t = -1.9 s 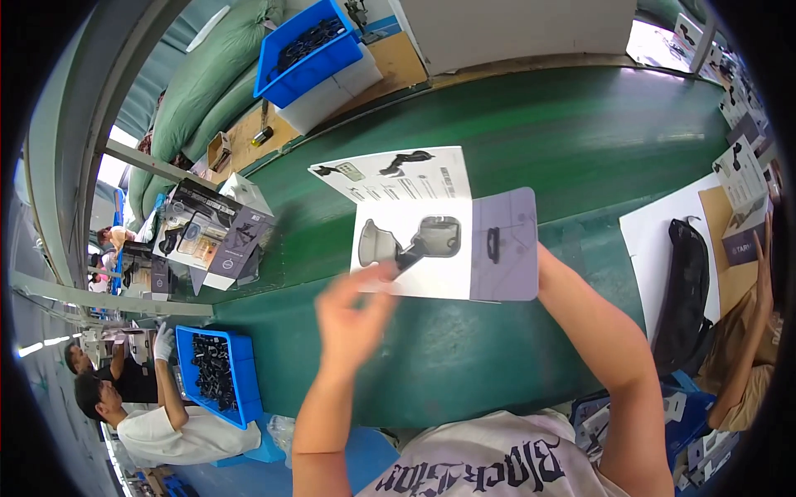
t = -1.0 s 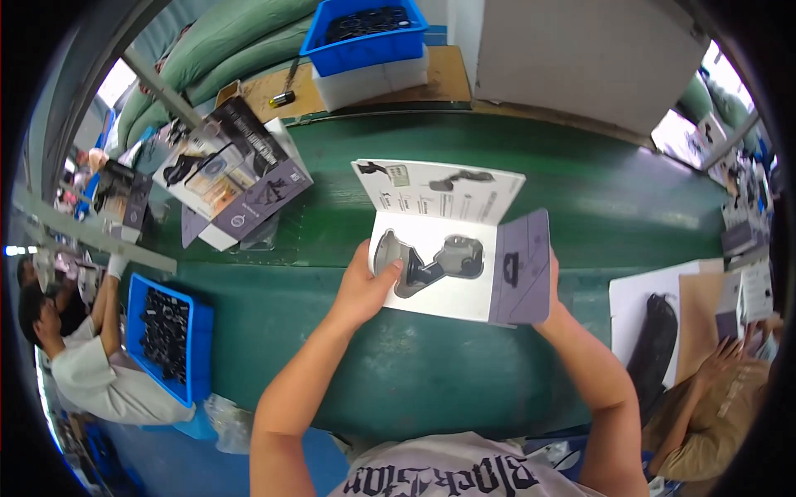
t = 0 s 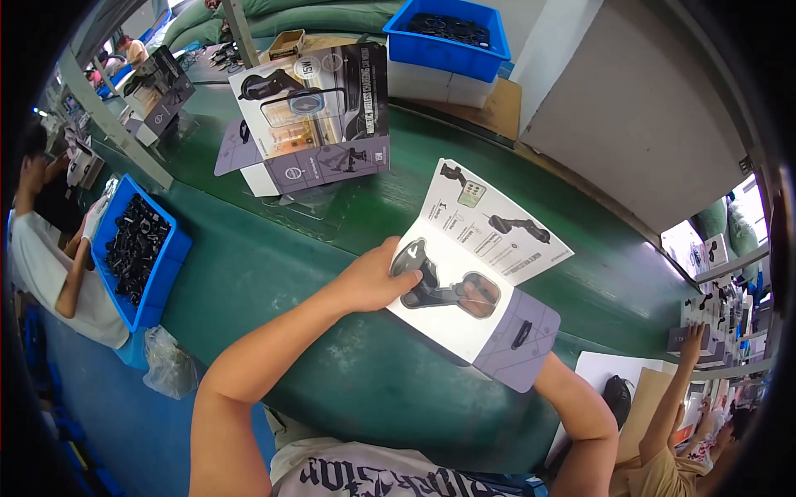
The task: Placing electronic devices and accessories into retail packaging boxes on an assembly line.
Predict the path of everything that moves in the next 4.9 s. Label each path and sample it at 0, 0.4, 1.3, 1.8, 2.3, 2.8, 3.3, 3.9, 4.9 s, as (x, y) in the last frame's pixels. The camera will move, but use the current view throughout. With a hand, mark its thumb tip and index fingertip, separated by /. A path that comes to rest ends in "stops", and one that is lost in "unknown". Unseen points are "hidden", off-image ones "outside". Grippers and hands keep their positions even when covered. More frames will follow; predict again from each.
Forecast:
white and purple retail box: (475, 283) (466, 290) (482, 274) (460, 271) (450, 245) (672, 409) stops
black phone mount in clear tray: (442, 286) (434, 295) (464, 282) (434, 285) (439, 273) (557, 259) (557, 259) hidden hidden
white and purple retail box: (311, 122) (311, 122) (311, 122) (311, 122) (311, 122) (311, 122) (229, 174) (218, 233) (283, 146)
left hand: (414, 276)/(409, 254) (403, 289)/(391, 268) (474, 327)/(477, 290) (395, 282)/(387, 248) (409, 280)/(404, 250) (242, 204)/(224, 190) (189, 344)/(191, 286) (247, 325)/(217, 282) (306, 207)/(310, 183)
right hand: (469, 320)/(460, 301) (469, 326)/(462, 305) (504, 323)/(513, 288) (493, 338)/(498, 319) (565, 304)/(558, 301) (453, 197)/(501, 165) (306, 32)/(295, 50) (408, 189)/(420, 214) (394, 214)/(392, 221)

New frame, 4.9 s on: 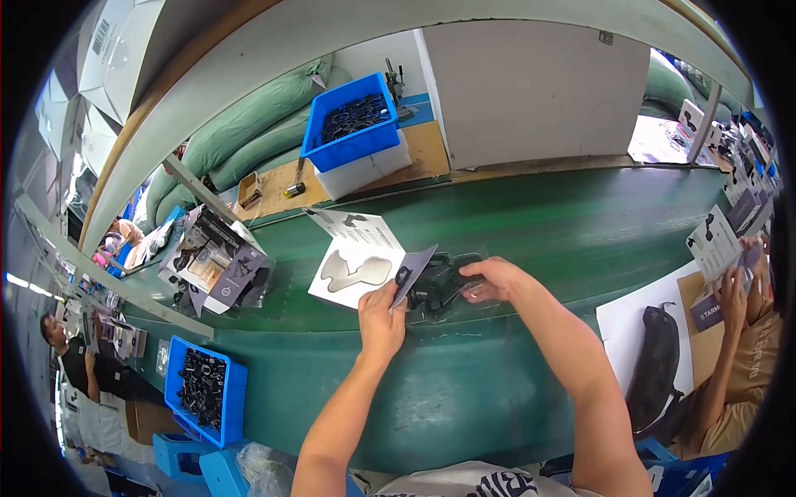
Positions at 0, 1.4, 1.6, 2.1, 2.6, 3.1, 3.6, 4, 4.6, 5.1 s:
white and purple retail box: (363, 263) (430, 292) (430, 290) (537, 236) (710, 271) stops
black phone mount in clear tray: (443, 283) (392, 308) (391, 306) (515, 245) (426, 281) (426, 281) hidden hidden hidden hidden
white and purple retail box: (218, 263) (218, 263) (218, 263) (218, 263) (264, 264) (320, 377) (330, 383) (372, 361) (447, 222) (454, 230)
black phone mount in clear tray: hidden (255, 293) (255, 293) (255, 293) (255, 293) (255, 293) (329, 275) (398, 250) (523, 277) (526, 275)
left hand: (405, 301)/(397, 282) (381, 314)/(372, 301) (377, 316)/(368, 305) (387, 330)/(374, 309) (244, 267)/(244, 274) (340, 451)/(313, 415) (356, 435)/(341, 416) (385, 418)/(382, 394) (453, 274)/(465, 243) (471, 290)/(482, 263)
right hand: (467, 273)/(465, 279) (496, 281)/(479, 279) (506, 274)/(489, 274) (595, 199)/(597, 190) (310, 309)/(314, 259) (330, 372)/(339, 358) (347, 260)/(362, 272) (420, 239)/(422, 243) (551, 266)/(542, 271) (529, 262)/(522, 269)

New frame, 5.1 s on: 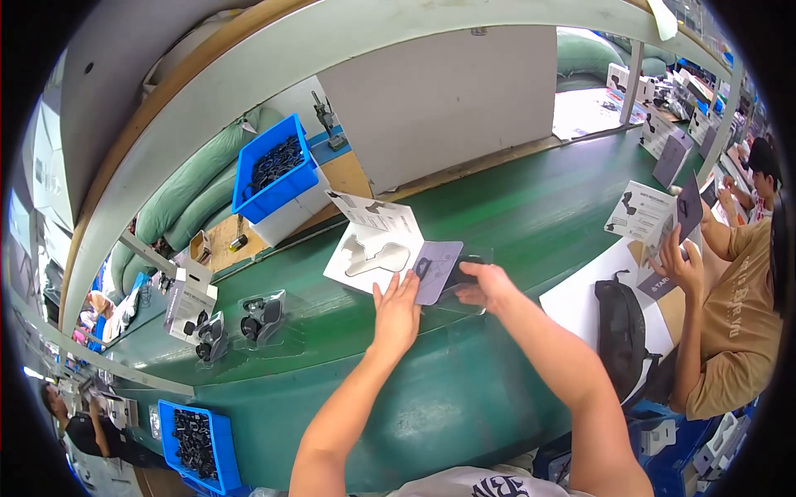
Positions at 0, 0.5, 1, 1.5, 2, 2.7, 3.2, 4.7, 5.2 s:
white and purple retail box: (388, 252) (414, 270) (412, 295) (430, 289) (473, 240) (652, 259) stops
black phone mount in clear tray: (465, 280) (405, 280) (411, 312) (439, 295) (494, 232) (529, 222) (529, 222) hidden hidden
white and purple retail box: (190, 304) (190, 304) (190, 304) (190, 304) (190, 304) (199, 300) (160, 338) (306, 435) (285, 440)
black phone mount in clear tray: (262, 318) (262, 318) (262, 318) (262, 318) (262, 318) (370, 283) (374, 281) (424, 257) (405, 401)
left hand: (412, 306)/(416, 278) (387, 292)/(365, 267) (365, 301)/(354, 294) (380, 322)/(373, 314) (312, 384)/(300, 372) (204, 296)/(176, 307) (152, 391)/(139, 372) (375, 455)/(348, 433) (324, 459)/(324, 451)
right hand: (464, 266)/(460, 275) (446, 255)/(426, 260) (475, 281)/(463, 273) (494, 254)/(479, 262) (491, 164)/(499, 151) (357, 281)/(374, 287) (365, 285)/(370, 290) (431, 258)/(430, 261) (407, 396)/(402, 396)

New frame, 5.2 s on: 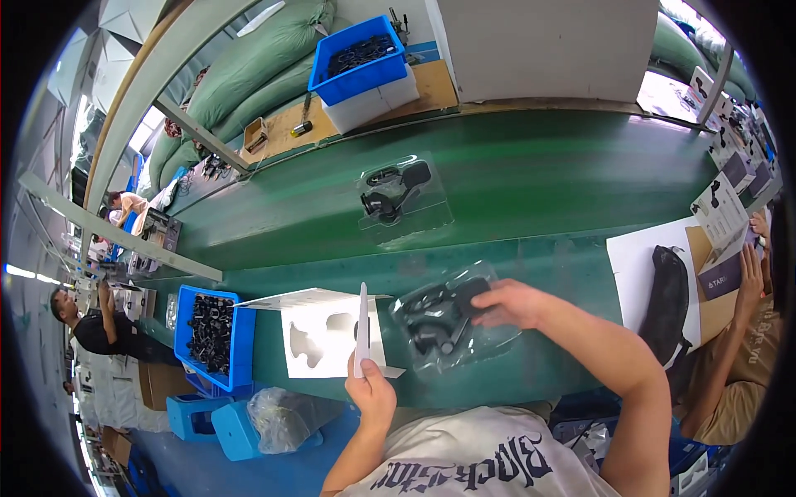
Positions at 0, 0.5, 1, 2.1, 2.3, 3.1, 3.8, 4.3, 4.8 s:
white and purple retail box: (328, 333) (336, 328) (365, 303) (413, 313) (408, 314) (653, 147) (729, 240) stops
black phone mount in clear tray: (448, 318) (419, 321) (450, 302) (380, 322) (378, 326) hidden hidden hidden hidden
black phone mount in clear tray: (399, 194) (399, 194) (399, 194) (399, 194) (399, 194) (399, 194) (548, 174) (536, 182) (503, 257)
left hand: (369, 361)/(368, 352) (384, 359)/(384, 346) (385, 361)/(375, 333) (361, 331)/(345, 309) (353, 336)/(341, 317) (486, 353)/(487, 331) (426, 297)/(437, 291) (498, 176)/(497, 186) (455, 242)/(463, 245)
right hand: (478, 302)/(469, 303) (437, 307)/(432, 308) (449, 296)/(440, 297) (471, 290)/(448, 292) (471, 319)/(462, 306) (665, 126)/(668, 126) (551, 153)/(566, 154) (542, 167)/(545, 181) (514, 238)/(511, 252)

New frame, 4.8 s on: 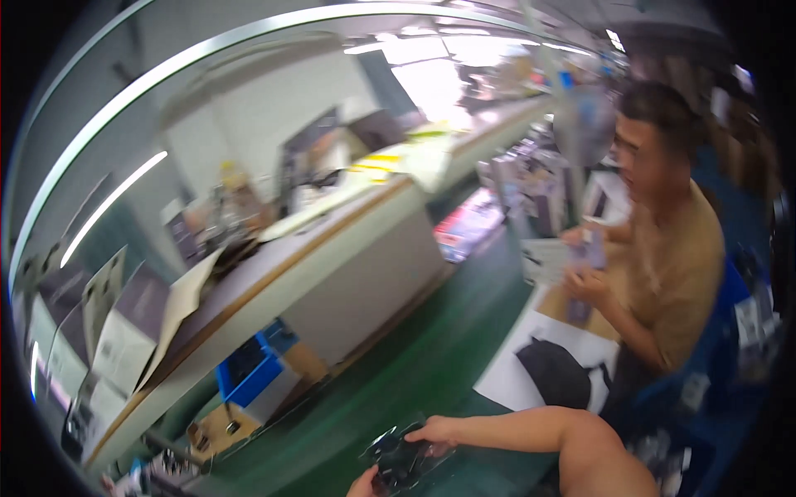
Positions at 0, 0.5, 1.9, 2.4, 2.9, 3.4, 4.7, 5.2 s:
black phone mount in clear tray: (400, 456) (418, 494) (424, 491) (424, 491) (424, 491) (424, 491) (459, 469) outside
white and purple retail box: hidden hidden (696, 422) (657, 415) (329, 486) outside outside outside
left hand: (371, 465)/(381, 463) outside outside outside/(341, 495) outside outside (470, 495)/(429, 485) outside
right hand: (408, 437)/(416, 445) (428, 477)/(445, 461) (688, 448)/(705, 424) (709, 405)/(705, 346) outside outside (483, 448)/(481, 448) outside/(408, 494)

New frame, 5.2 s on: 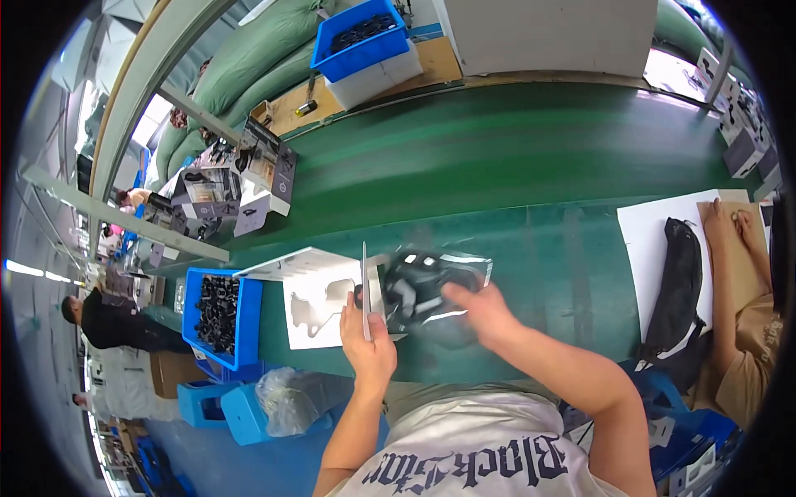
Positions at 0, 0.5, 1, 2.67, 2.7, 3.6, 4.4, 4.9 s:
black phone mount in clear tray: (433, 288) (360, 301) (395, 301) hidden hidden hidden hidden hidden
white and purple retail box: (326, 296) (353, 302) (405, 293) (511, 114) (511, 114) hidden hidden hidden
white and purple retail box: (265, 178) (265, 178) (265, 178) (347, 283) (340, 291) (282, 312) (179, 318) (174, 307)
white and purple retail box: (208, 193) (208, 193) (208, 193) (208, 193) (208, 193) (283, 160) (342, 180) (359, 270)
left hand: (381, 315)/(364, 292) (412, 343)/(384, 299) (366, 315)/(354, 296) (358, 364)/(354, 351) (351, 365)/(347, 353) (305, 365)/(292, 339) (208, 355)/(189, 342) (316, 304)/(291, 290)
right hand: (450, 289)/(450, 277) (395, 295)/(387, 296) (483, 276)/(480, 263) (356, 288)/(360, 267) (352, 294)/(356, 274) (357, 146)/(357, 139) (388, 180)/(385, 174) (352, 206)/(349, 167)

